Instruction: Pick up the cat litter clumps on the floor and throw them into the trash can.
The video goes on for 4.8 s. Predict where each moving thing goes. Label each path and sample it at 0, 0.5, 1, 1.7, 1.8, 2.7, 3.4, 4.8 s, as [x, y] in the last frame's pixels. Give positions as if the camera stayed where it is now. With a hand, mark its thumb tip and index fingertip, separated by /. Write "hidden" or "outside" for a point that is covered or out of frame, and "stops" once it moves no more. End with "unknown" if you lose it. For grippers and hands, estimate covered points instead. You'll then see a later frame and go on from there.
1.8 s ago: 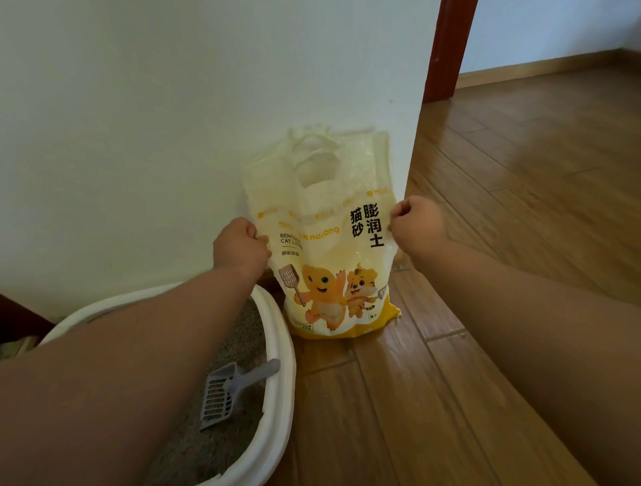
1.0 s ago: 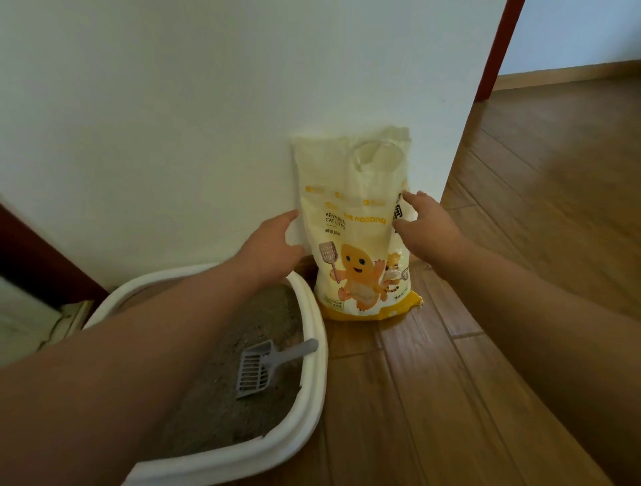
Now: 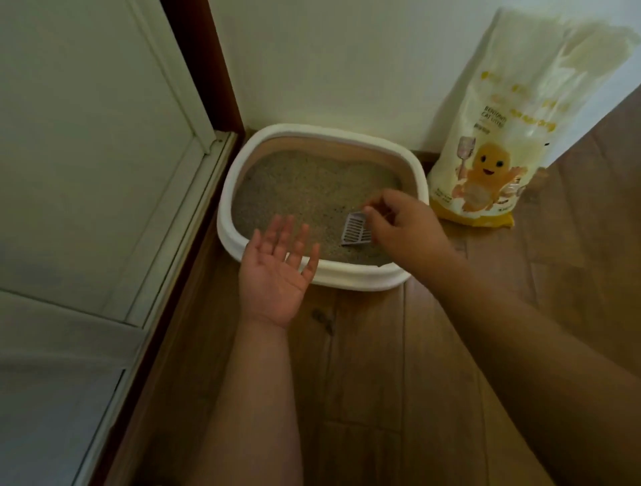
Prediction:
large oval litter clump: [319, 316] [319, 316] [307, 301] [287, 275] [285, 274] [275, 268] [280, 270] [275, 261]
medium litter clump: [327, 324] [327, 324] [327, 324] [327, 324] [327, 324] hidden [324, 329] [260, 258]
left hand: [262, 232]/[285, 220] [270, 252]/[288, 241] [273, 245]/[295, 235] [276, 242]/[300, 232] [271, 242]/[292, 229] [259, 236]/[282, 225] [268, 235]/[290, 226] [249, 230]/[272, 210]
right hand: [368, 206]/[363, 208] [336, 331]/[337, 323] [323, 322]/[324, 317] [288, 276]/[289, 270] [290, 264]/[290, 256] [319, 321]/[306, 308] [326, 329]/[321, 324] [299, 241]/[298, 242]

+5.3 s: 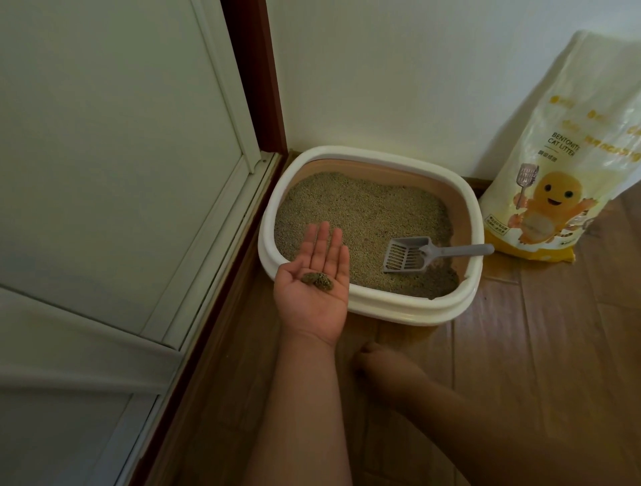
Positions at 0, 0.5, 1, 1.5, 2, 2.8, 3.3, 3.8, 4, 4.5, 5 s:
large oval litter clump: [324, 283] [321, 278] [329, 273] [338, 269] [352, 266] [440, 169] hidden hidden hidden hidden hidden
medium litter clump: [309, 278] [310, 270] [322, 276] [325, 267] [340, 262] [441, 138] hidden hidden hidden hidden hidden
small litter clump: [359, 374] [357, 313] [330, 277] [329, 260] [351, 254] [505, 60] hidden hidden hidden hidden hidden
left hand: [308, 259]/[321, 231] [311, 251]/[321, 226] [307, 245]/[335, 225] [312, 233]/[336, 212] [324, 229]/[350, 205] [409, 109]/[455, 86] unknown
right hand: [364, 371]/[358, 365] [356, 315]/[352, 308] [327, 283]/[321, 269] [366, 229]/[359, 215] [413, 208]/[389, 199] [580, 88]/[517, 84] unknown

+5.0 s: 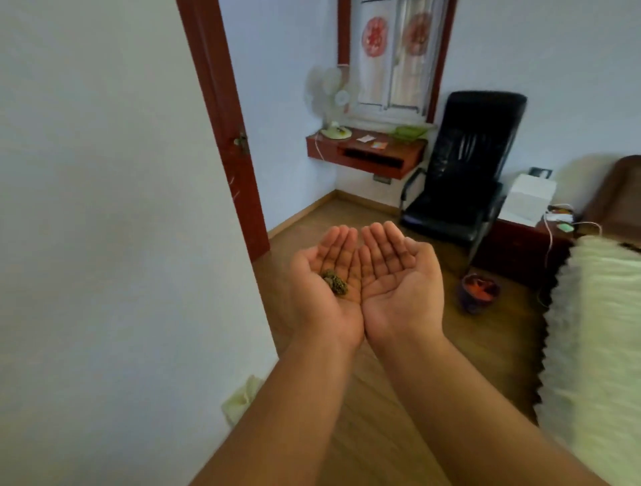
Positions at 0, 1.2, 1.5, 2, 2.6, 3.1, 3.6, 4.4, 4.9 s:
large oval litter clump: [340, 288] [607, 294] [614, 271] [552, 196] [536, 171] [580, 146] [588, 138] [576, 118] [571, 132]
medium litter clump: [330, 281] [596, 282] [604, 261] [546, 189] [532, 166] [575, 141] [584, 134] [573, 116] [567, 130]
small litter clump: [333, 277] [601, 280] [608, 259] [550, 187] [535, 164] [578, 140] [587, 133] [575, 114] [568, 129]
left hand: [325, 255]/[346, 234] [599, 256]/[632, 245] [605, 238]/[640, 229] [552, 170]/[576, 165] [536, 152]/[554, 147] [579, 129]/[593, 124] [587, 122]/[602, 118] [576, 105]/[588, 103] [568, 121]/[577, 119]
right hand: [400, 247]/[382, 230] outside outside [617, 180]/[610, 169] [584, 158]/[577, 149] [622, 130]/[614, 124] [628, 122]/[621, 116] [606, 107]/[600, 103] [598, 122]/[590, 118]

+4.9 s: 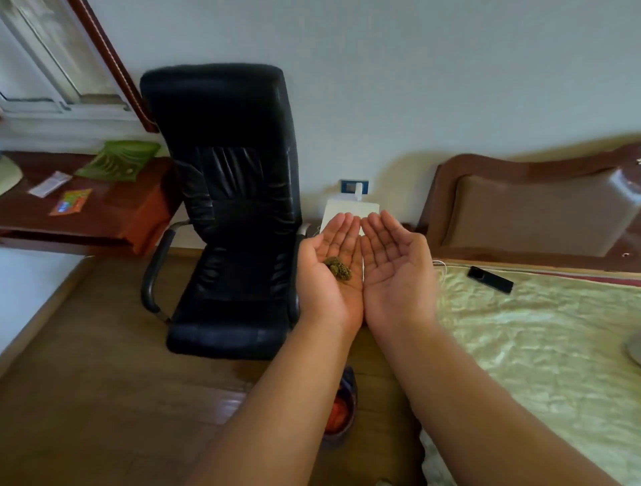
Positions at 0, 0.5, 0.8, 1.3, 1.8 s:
large oval litter clump: [343, 273] [335, 299] [331, 342] [325, 404] [331, 413]
medium litter clump: [332, 266] [328, 294] [325, 338] [321, 399] [325, 411]
small litter clump: [335, 262] [330, 291] [327, 336] [321, 396] [327, 409]
left hand: [327, 237]/[348, 219] [326, 275]/[341, 266] [324, 323]/[337, 316] [325, 384]/[330, 382] [328, 400]/[333, 401]
right hand: [399, 235]/[379, 217] [371, 275]/[360, 264] [358, 324]/[350, 315] [334, 381]/[329, 377] [338, 400]/[332, 396]

